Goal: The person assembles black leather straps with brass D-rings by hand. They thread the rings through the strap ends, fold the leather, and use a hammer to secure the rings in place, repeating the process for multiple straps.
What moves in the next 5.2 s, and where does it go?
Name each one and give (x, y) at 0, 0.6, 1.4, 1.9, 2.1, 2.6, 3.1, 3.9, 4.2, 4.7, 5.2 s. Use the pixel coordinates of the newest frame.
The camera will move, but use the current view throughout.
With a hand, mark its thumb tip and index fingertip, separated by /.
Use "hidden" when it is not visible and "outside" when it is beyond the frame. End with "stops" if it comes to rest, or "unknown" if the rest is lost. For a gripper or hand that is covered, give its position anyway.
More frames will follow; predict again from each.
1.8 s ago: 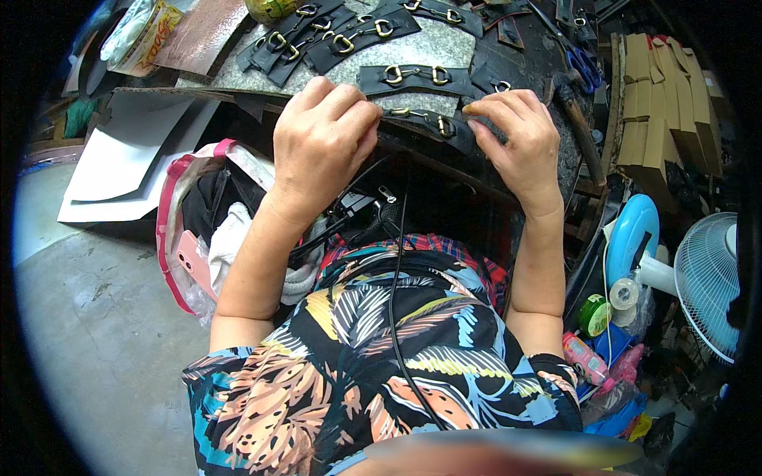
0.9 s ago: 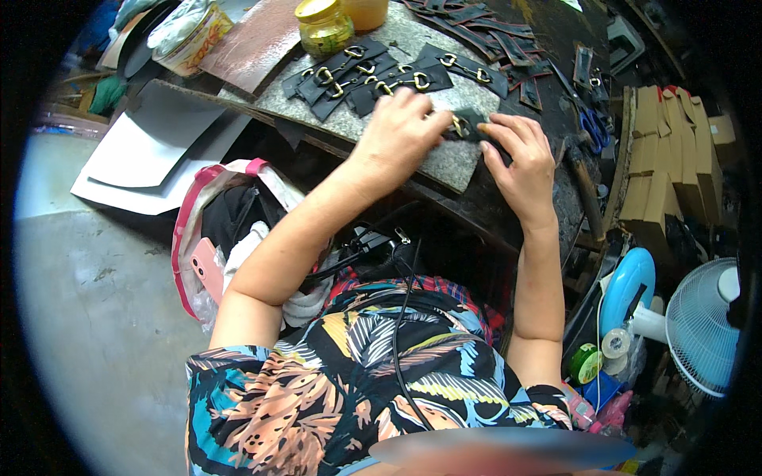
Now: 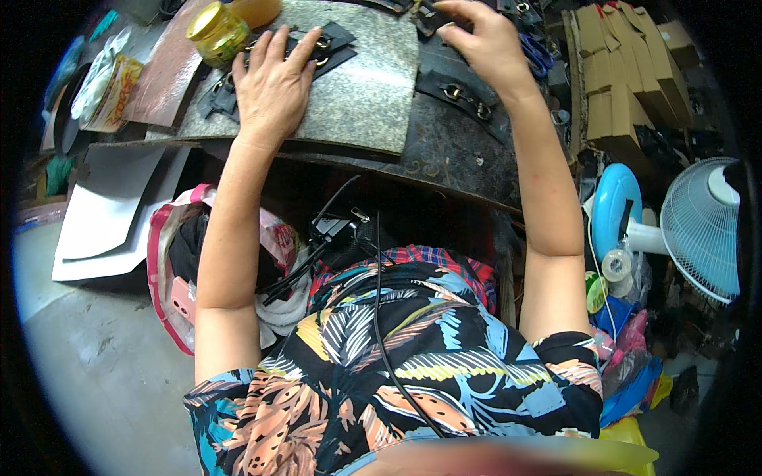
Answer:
black leather strap with brass rings: (466, 100) (462, 95) (372, 123) (376, 122) (376, 122) (376, 122) (375, 122) (377, 112) (375, 114) (385, 109) (384, 109)
black leather strap with brass rings: (432, 17) (355, 101) (351, 90) (350, 87) (350, 88) (368, 81) (334, 97) stops
left hand: (308, 61)/(318, 27) (346, 101)/(352, 84) (294, 117)/(296, 98) (335, 99)/(326, 81) (349, 91)/(340, 69) (372, 83)/(367, 68) (343, 140)/(338, 119) (335, 143)/(328, 132) (336, 142)/(324, 131) (403, 117)/(393, 97) (411, 104)/(387, 105)
right hand: (439, 26)/(433, 4) (443, 100)/(449, 78) (387, 131)/(376, 93) (403, 84)/(396, 67) (406, 83)/(400, 66) (406, 80)/(398, 68) (412, 108)/(410, 90) (420, 86)/(410, 75) (423, 87)/(411, 74) (417, 85)/(406, 76) (411, 94)/(399, 93)

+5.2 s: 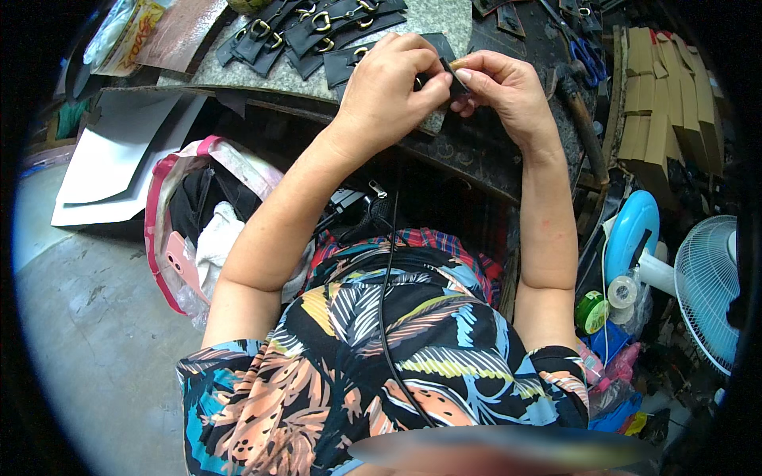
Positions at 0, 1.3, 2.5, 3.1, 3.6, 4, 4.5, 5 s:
black leather strap with brass rings: (426, 82) (414, 85) (424, 78) (425, 78) (425, 79) (424, 80) (411, 83) (395, 85)
left hand: (457, 83)/(431, 79) (438, 99)/(424, 57) (436, 85)/(429, 64) (436, 89)/(427, 68) (436, 89)/(430, 64) (434, 89)/(430, 65) (329, 105)/(327, 91) (358, 99)/(351, 89)
right hand: (459, 72)/(445, 68) (459, 64)/(452, 66) (451, 67)/(449, 68) (474, 50)/(476, 40) (458, 66)/(454, 48) (446, 73)/(450, 47) (456, 70)/(471, 48) (391, 90)/(386, 75)

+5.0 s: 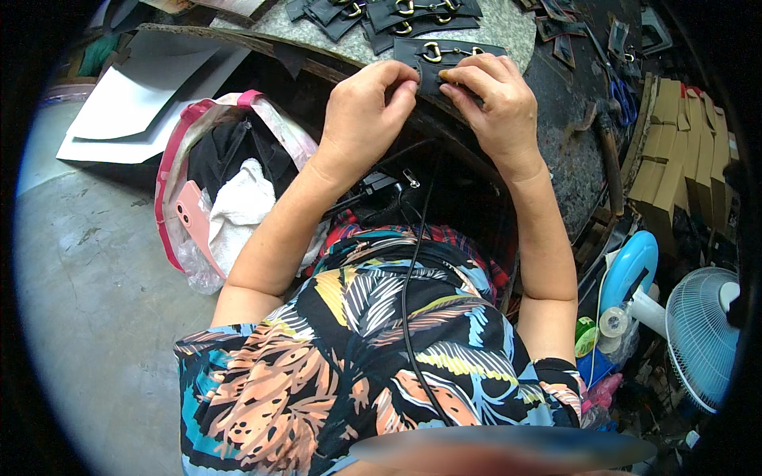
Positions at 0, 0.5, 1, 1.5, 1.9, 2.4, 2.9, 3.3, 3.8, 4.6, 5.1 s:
black leather strap with brass rings: (452, 82) (462, 84) (471, 79) (472, 80) (471, 80) (471, 81) (471, 83) (470, 85) (470, 87) (464, 88) (464, 83)
left hand: (417, 86)/(411, 75) (417, 81)/(417, 65) (423, 57)/(425, 36) (422, 51)/(418, 36) (418, 45)/(410, 33) (426, 44)/(423, 35) (438, 54)/(433, 52) (433, 55)/(426, 55) (420, 85)/(410, 61) (426, 92)/(429, 81) (435, 92)/(437, 70)
right hand: (448, 86)/(448, 71) (451, 70)/(445, 46) (445, 55)/(438, 52) (448, 54)/(438, 45) (454, 51)/(442, 44) (451, 53)/(441, 45) (453, 58)/(443, 47) (442, 63)/(439, 28) (532, 42)/(545, 9) (503, 96)/(509, 78) (490, 90)/(506, 75)

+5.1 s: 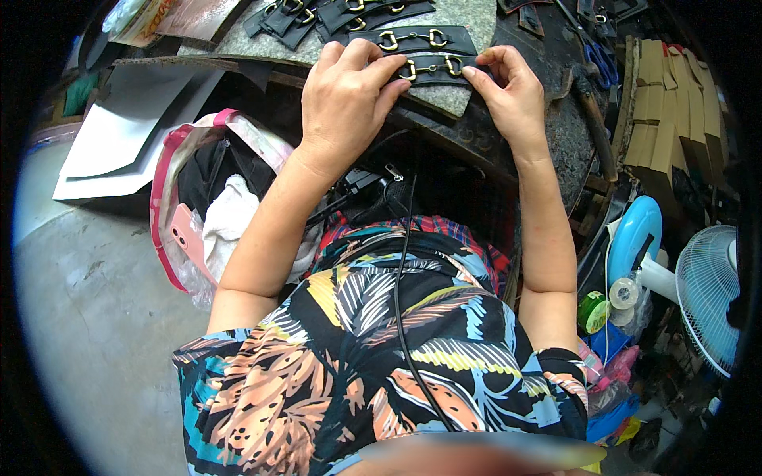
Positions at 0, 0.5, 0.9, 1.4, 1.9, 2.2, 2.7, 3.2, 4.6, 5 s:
black leather strap with brass rings: (431, 69) (439, 69) (432, 72) (467, 61) (424, 77) (437, 73) stops
hammer with wooden handle: (589, 109) (589, 109) (589, 109) (589, 109) (589, 109) (589, 109) (570, 106) (563, 109) (447, 102) (563, 103)
left hand: (401, 83)/(399, 60) (431, 74)/(422, 56) (385, 79)/(381, 61) (430, 81)/(430, 65) (373, 76)/(376, 56) (438, 94)/(455, 71) (439, 82)/(434, 69) (437, 81)/(436, 66) (357, 70)/(348, 61) (408, 47)/(402, 21)
right hand: (459, 72)/(474, 55) (455, 75)/(461, 65) (477, 72)/(485, 47) (466, 79)/(462, 56) (469, 69)/(471, 48) (534, 89)/(554, 72) (574, 130)/(579, 106) (546, 133)/(559, 102) (462, 120)/(462, 83) (567, 116)/(576, 98)

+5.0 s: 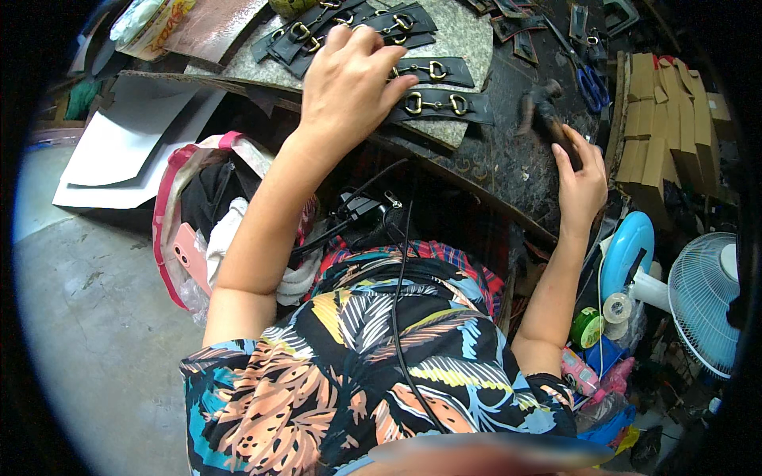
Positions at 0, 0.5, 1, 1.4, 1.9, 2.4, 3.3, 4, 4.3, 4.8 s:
black leather strap with brass rings: (416, 70) (425, 69) (437, 57) (438, 59) (439, 59) (439, 58) (431, 69) stops
hammer with wooden handle: (555, 131) (572, 150) (572, 150) (572, 150) (572, 150) (572, 150) (572, 150) (555, 131) (565, 99) (545, 93)
left hand: (409, 78)/(403, 52) (436, 74)/(433, 51) (455, 71)/(461, 37) (453, 69)/(456, 38) (384, 64)/(392, 36) (389, 59)/(389, 39) (377, 66)/(378, 51) (391, 77)/(398, 63) (428, 75)/(447, 66) (418, 67)/(436, 55)
right hand: (559, 141)/(568, 123) (468, 61)/(465, 52) (484, 57)/(472, 31) (475, 64)/(467, 33) (487, 60)/(476, 32) (491, 55)/(478, 33) (468, 66)/(471, 42) (552, 149)/(567, 127) (567, 121)/(568, 95) (541, 114)/(548, 87)

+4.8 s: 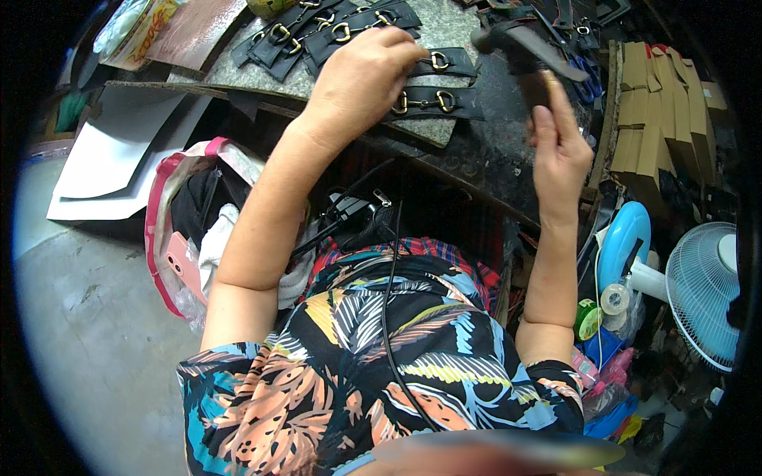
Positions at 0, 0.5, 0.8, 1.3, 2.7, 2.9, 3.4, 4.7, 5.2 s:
black leather strap with brass rings: (423, 102) (423, 102) (423, 102) (423, 102) (418, 104) (419, 104) (421, 100) (414, 58) (364, 14)
hammer with wooden handle: (535, 86) (450, 75) (432, 79) (420, 87) (561, 143) stops
left hand: (402, 63)/(420, 50) (324, 74)/(337, 61) (319, 71)/(330, 61) (326, 62)/(333, 55) (391, 117)/(381, 89) (391, 118)/(383, 91) (400, 115)/(404, 99) (402, 78)/(403, 42) (374, 28)/(400, 3)
right hand: (532, 107)/(538, 78) (460, 96)/(459, 56) (450, 95)/(447, 55) (439, 99)/(435, 60) (467, 104)/(481, 106) (474, 101)/(484, 105) (468, 99)/(480, 101) (450, 62)/(440, 21) (485, 68)/(484, 47)

